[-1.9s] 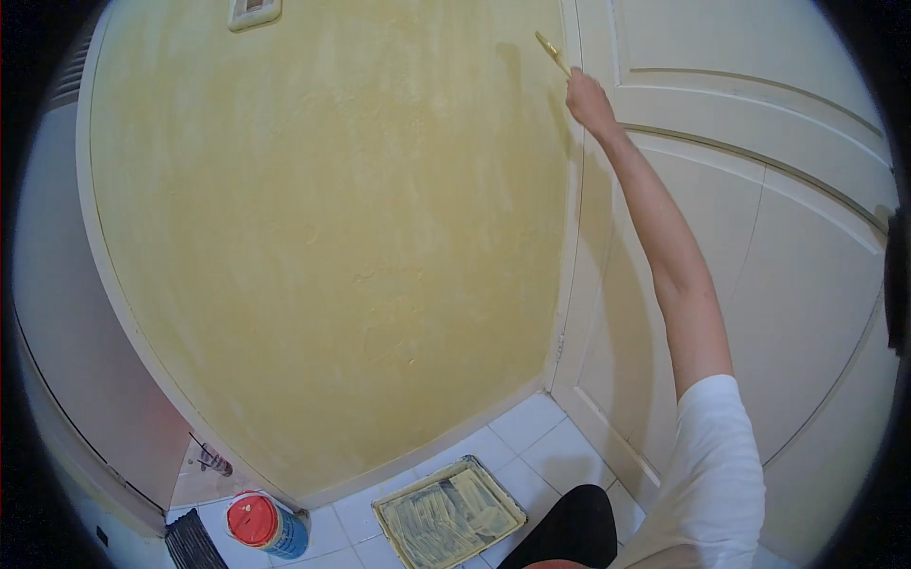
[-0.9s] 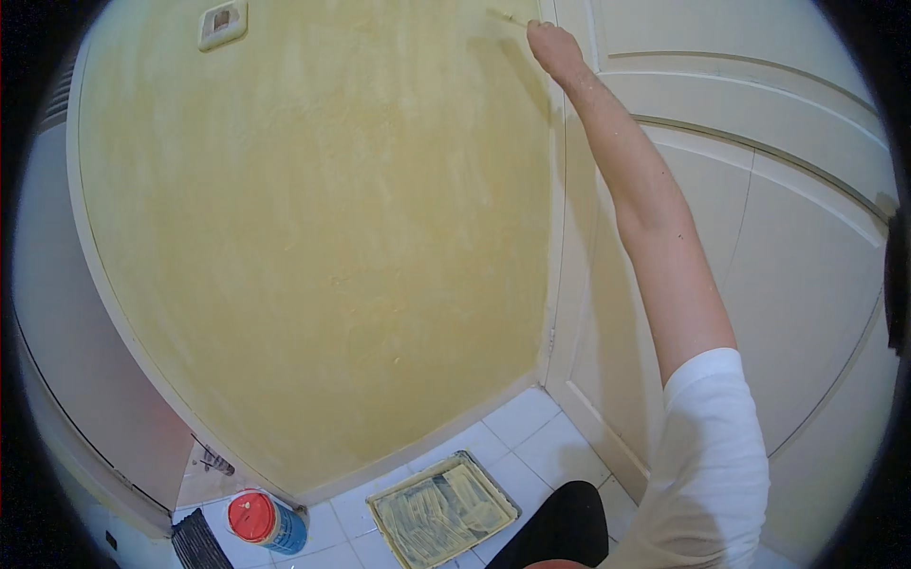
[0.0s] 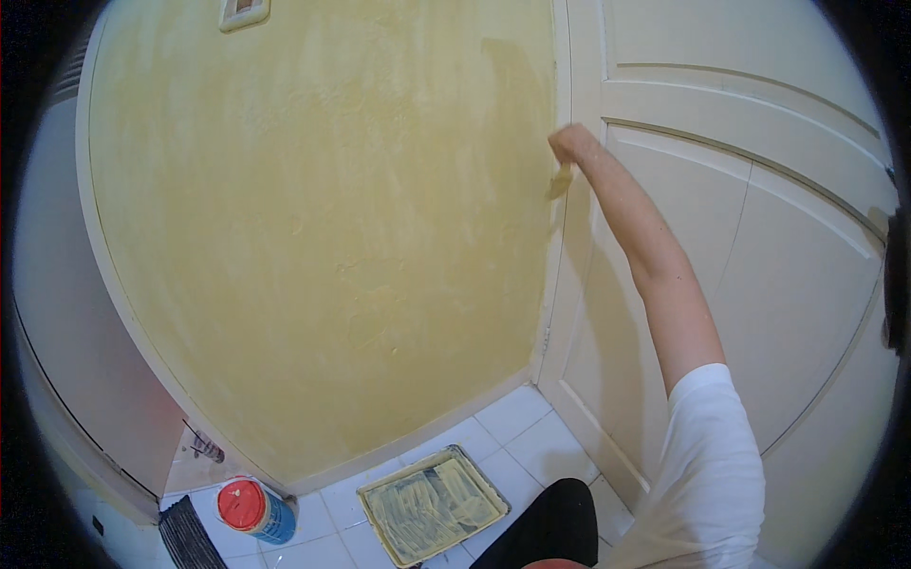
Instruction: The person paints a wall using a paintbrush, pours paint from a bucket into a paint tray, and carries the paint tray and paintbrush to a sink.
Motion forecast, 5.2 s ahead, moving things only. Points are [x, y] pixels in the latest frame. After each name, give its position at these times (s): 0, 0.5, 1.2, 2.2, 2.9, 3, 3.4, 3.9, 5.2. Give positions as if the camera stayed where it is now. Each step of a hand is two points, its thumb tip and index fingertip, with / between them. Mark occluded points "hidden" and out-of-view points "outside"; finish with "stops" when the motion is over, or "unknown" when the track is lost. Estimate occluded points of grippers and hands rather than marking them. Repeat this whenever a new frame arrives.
paintbrush coated in yellow paint: [562, 175] [554, 91] [544, 20] [560, 94] [484, 98] [479, 177] [475, 265] [477, 470] hidden
left hand: outside outside outside outside outside outside [413, 568]/outside [422, 468]/[413, 479] [538, 401]/[517, 408]
right hand: [563, 144]/[562, 144] [563, 120]/[562, 122] [548, 56]/[551, 56] [562, 114]/[564, 112] [509, 126]/[510, 125] [495, 190]/[499, 186] [506, 258]/[504, 256] [494, 479]/[492, 481] [495, 505]/[494, 499]

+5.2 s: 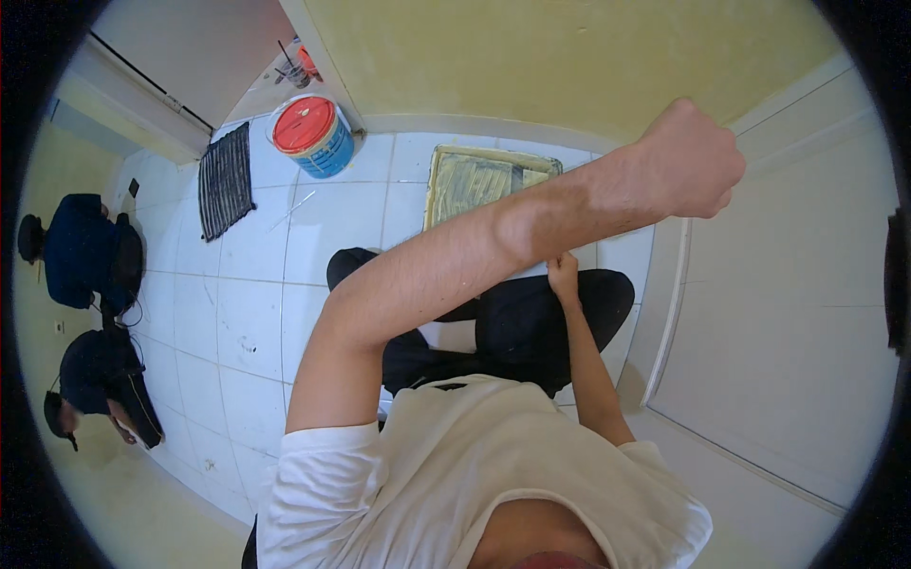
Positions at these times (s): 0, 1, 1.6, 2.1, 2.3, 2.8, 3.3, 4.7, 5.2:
paintbrush coated in yellow paint: hidden [537, 239] [535, 238] [534, 243] [535, 242] [537, 241] [528, 239] [544, 187] [532, 248]
right hand: [552, 250]/[554, 243] [547, 257]/[548, 251] [543, 255]/[546, 249] [542, 260]/[539, 253] [540, 259]/[536, 245] [543, 262]/[543, 251] [540, 261]/[542, 247] [550, 203]/[550, 190] [545, 258]/[544, 253]

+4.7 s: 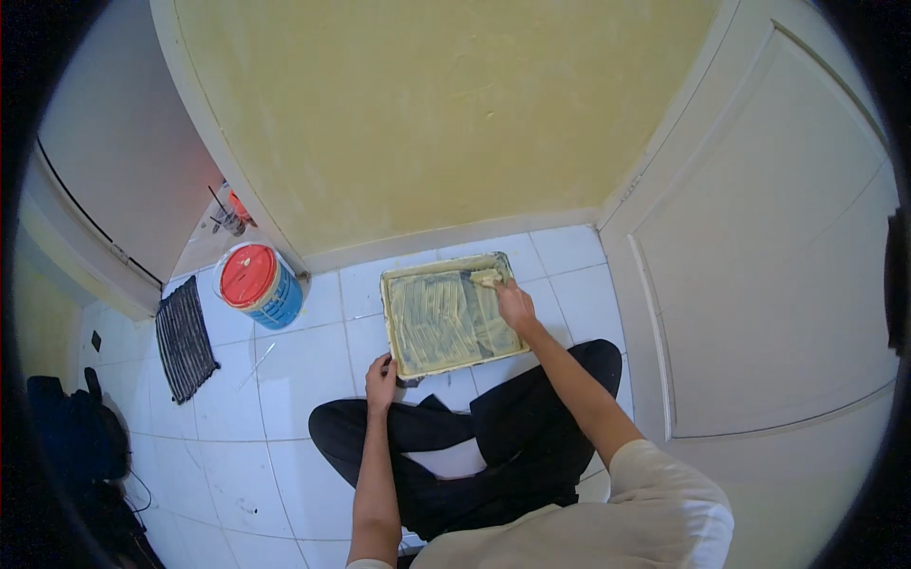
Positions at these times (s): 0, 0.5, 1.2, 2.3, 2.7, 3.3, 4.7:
paintbrush coated in yellow paint: [491, 280] [500, 343] [496, 282] [501, 307] [492, 320] [494, 284] [521, 304]
right hand: [502, 294]/[498, 281] [515, 349]/[512, 344] [497, 303]/[498, 303] [509, 329]/[507, 321] [504, 329]/[503, 329] [503, 305]/[503, 299] [520, 318]/[518, 326]

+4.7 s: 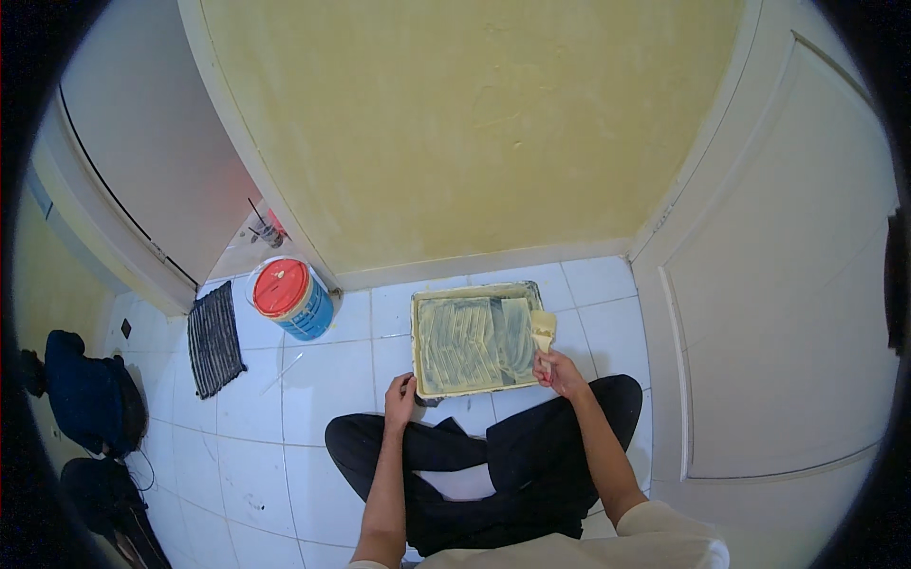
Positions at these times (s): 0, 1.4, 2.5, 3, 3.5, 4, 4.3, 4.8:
paintbrush coated in yellow paint: [544, 334] [470, 333] [249, 131] [304, 234] [215, 13] [295, 215] [248, 197] [200, 40]
left hand: [413, 379]/[413, 375] [473, 366]/[476, 361] [260, 150]/[257, 160] [304, 242]/[304, 257] [204, 31]/[206, 52] [297, 230]/[292, 238] [247, 207]/[251, 203] [199, 69]/[194, 82]
right hand: [542, 348]/[539, 356] [509, 365]/[491, 375] unknown

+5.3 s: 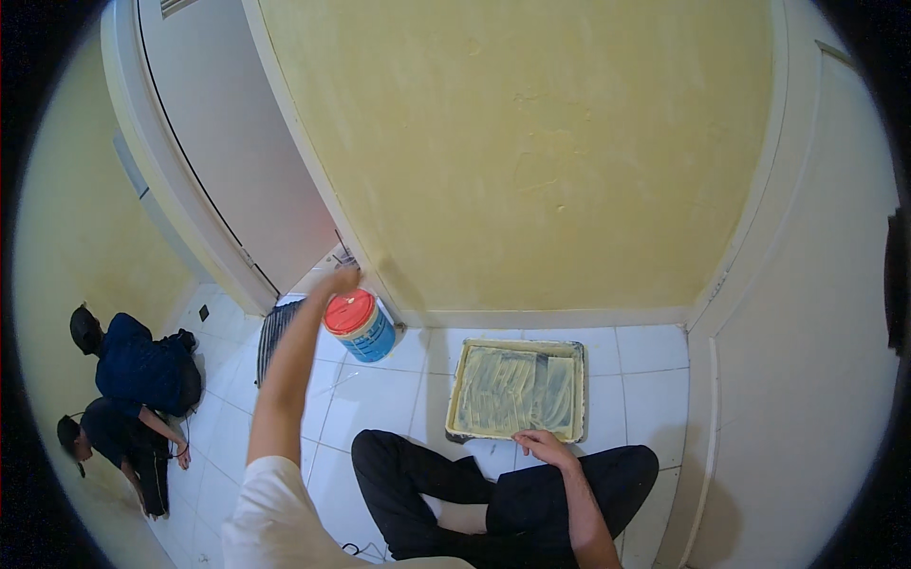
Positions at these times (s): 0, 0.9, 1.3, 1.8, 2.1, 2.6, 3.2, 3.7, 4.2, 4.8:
paintbrush coated in yellow paint: [366, 275] [399, 335] [257, 47] [395, 246] [355, 208] [394, 149] [536, 406] [548, 420] [549, 415] [552, 411]
blue paint bucket with white handle: [360, 327] [360, 327] [360, 327] [360, 327] [360, 327] [360, 327] [360, 327] [360, 327] [358, 335] [394, 380]
left hand: [352, 278]/[356, 274] [368, 330]/[366, 330] [254, 78]/[250, 81] [382, 267]/[378, 269] [340, 215]/[345, 209] [397, 195]/[410, 216] [503, 428]/[512, 425] [332, 299]/[316, 275] [351, 321]/[349, 318] [348, 364]/[345, 362]
right hand: [517, 438]/[513, 439] [511, 438]/[509, 439] [518, 441]/[515, 441] [517, 441]/[515, 438] [517, 440]/[513, 433] [550, 415]/[544, 415] [520, 438]/[522, 446] [538, 423]/[544, 441] [542, 419]/[544, 438] [547, 420]/[544, 437]

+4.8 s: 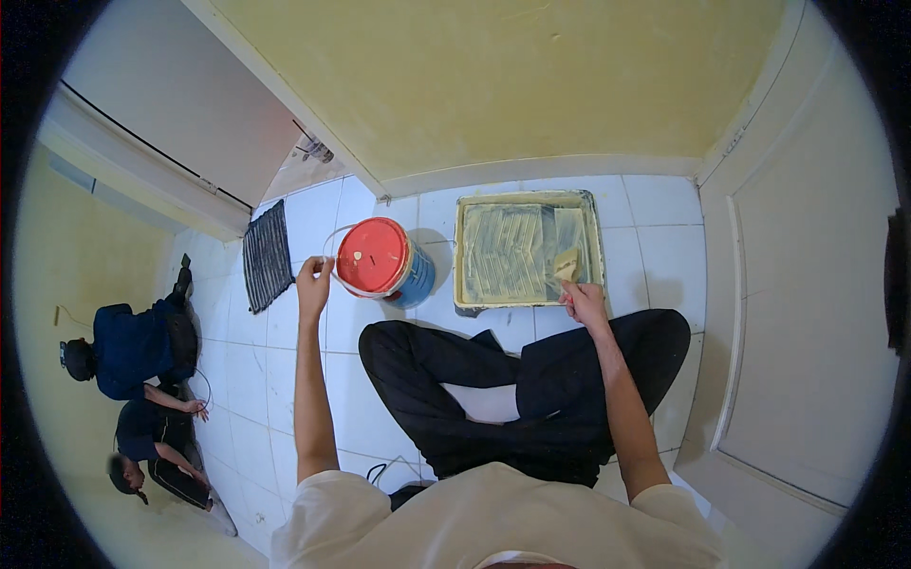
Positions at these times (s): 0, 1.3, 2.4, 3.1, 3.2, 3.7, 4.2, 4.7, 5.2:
paintbrush coated in yellow paint: [567, 270] [608, 259] [611, 259] [613, 260] [610, 258] [618, 260] stops
blue paint bucket with white handle: [389, 265] [388, 265] [388, 265] [388, 265] [388, 265] [386, 266] [391, 266] [494, 283] [524, 282]
round red bucket lid: [373, 255] [365, 257] [312, 307] [355, 349] stops
left hand: [335, 260]/[331, 259] [336, 267]/[329, 275] [314, 320]/[311, 320] [339, 287]/[353, 289] [336, 287]/[343, 288] [344, 247]/[343, 247] [340, 241]/[342, 239] [543, 244]/[534, 225] [595, 219]/[582, 207]
right hand: [564, 282]/[563, 301] [630, 272]/[627, 267] [626, 265]/[638, 252] [624, 269]/[638, 256] [623, 268]/[638, 253] [643, 229]/[655, 212] [484, 325]/[488, 264] [502, 341]/[500, 274] [544, 268]/[509, 261]

